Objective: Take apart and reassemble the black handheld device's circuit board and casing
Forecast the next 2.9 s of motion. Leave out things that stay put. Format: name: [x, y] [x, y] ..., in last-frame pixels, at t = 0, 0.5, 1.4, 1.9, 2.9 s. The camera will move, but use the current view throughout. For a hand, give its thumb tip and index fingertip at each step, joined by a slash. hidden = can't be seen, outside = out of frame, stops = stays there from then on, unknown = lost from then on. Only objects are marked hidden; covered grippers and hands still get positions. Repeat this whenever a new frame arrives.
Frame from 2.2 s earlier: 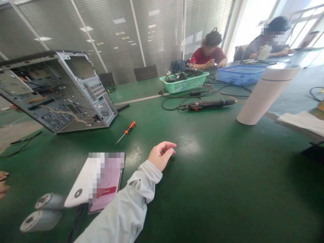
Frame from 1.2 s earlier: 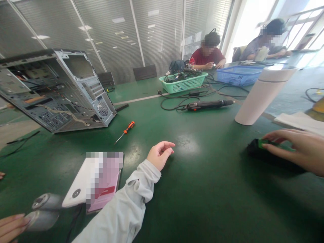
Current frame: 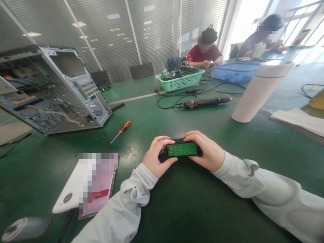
black device casing: [181, 142] [185, 139] [183, 157] [183, 161] [180, 164]
green circuit board with display: [182, 149] [184, 149] [179, 147] [175, 151] [175, 152]
left hand: [175, 159]/[174, 144] [172, 154]/[171, 146] [172, 145]/[169, 148] [166, 142]/[164, 147] [175, 153]/[173, 145]
right hand: [189, 152]/[186, 143] [192, 148]/[195, 138] [185, 149]/[185, 143] [182, 154]/[179, 145] [182, 157]/[181, 152]

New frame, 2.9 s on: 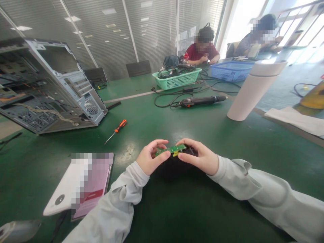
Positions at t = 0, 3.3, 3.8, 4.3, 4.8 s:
black device casing: [175, 163] [312, 150] stops
green circuit board with display: [171, 151] [154, 141] [163, 151] [166, 147] [166, 142]
left hand: [170, 152]/[168, 144] [147, 135]/[162, 139] [156, 137]/[172, 157] [152, 134]/[167, 150] [152, 132]/[158, 148]
right hand: [177, 156]/[177, 151] [260, 153]/[265, 123] [160, 141]/[163, 144] [168, 137]/[169, 143] [173, 135]/[164, 146]

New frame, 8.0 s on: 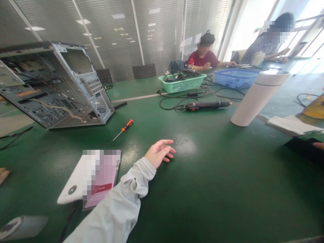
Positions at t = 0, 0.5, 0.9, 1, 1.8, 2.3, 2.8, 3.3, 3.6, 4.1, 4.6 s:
black device casing: hidden hidden hidden hidden [169, 145] [180, 140] [177, 145] [177, 141] [180, 144] [182, 143] [183, 144]
green circuit board with display: hidden hidden hidden hidden [165, 145] [168, 143] [171, 141] [173, 140] stops
left hand: [174, 147]/[173, 143] [172, 147]/[173, 144] [173, 148]/[173, 144] [171, 145]/[172, 143] [151, 132]/[161, 135] [169, 140]/[165, 137] [159, 134]/[163, 143] [171, 144]/[167, 139] [170, 142]/[165, 141] [171, 142]/[166, 147] [173, 144]/[167, 149]

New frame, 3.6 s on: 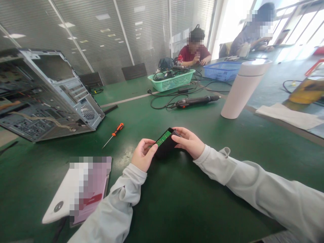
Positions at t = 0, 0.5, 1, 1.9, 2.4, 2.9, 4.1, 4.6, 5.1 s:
black device casing: [167, 146] [168, 144] [170, 145] [174, 144] [173, 145] [180, 142] [175, 128] [206, 134] [294, 149]
green circuit board with display: [163, 138] [163, 138] [162, 140] [161, 144] [160, 145] hidden [142, 142] [144, 143] [150, 145]
left hand: [158, 144]/[154, 144] [160, 145]/[156, 150] [161, 146]/[157, 152] [154, 145]/[154, 153] [155, 148]/[155, 138] unknown
right hand: [171, 138]/[172, 130] [168, 143]/[170, 134] [169, 144]/[172, 134] [168, 142]/[168, 137] [168, 144]/[169, 134] [175, 129]/[171, 135] [180, 137]/[179, 131] unknown

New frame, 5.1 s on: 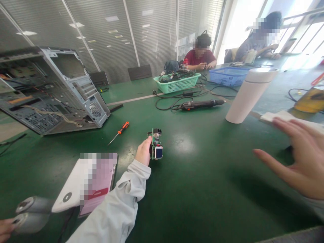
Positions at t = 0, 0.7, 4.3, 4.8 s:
green circuit board with display: [156, 144] [168, 146] hidden hidden
left hand: [151, 135]/[157, 141] [155, 137]/[166, 142] [156, 138]/[161, 139] [157, 138]/[161, 139]

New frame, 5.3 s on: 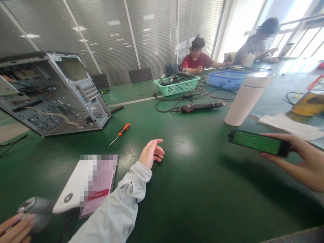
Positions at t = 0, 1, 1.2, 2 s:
left hand: [158, 140]/[162, 141] [148, 137]/[156, 136] [153, 138]/[156, 136] [150, 134]/[158, 146]

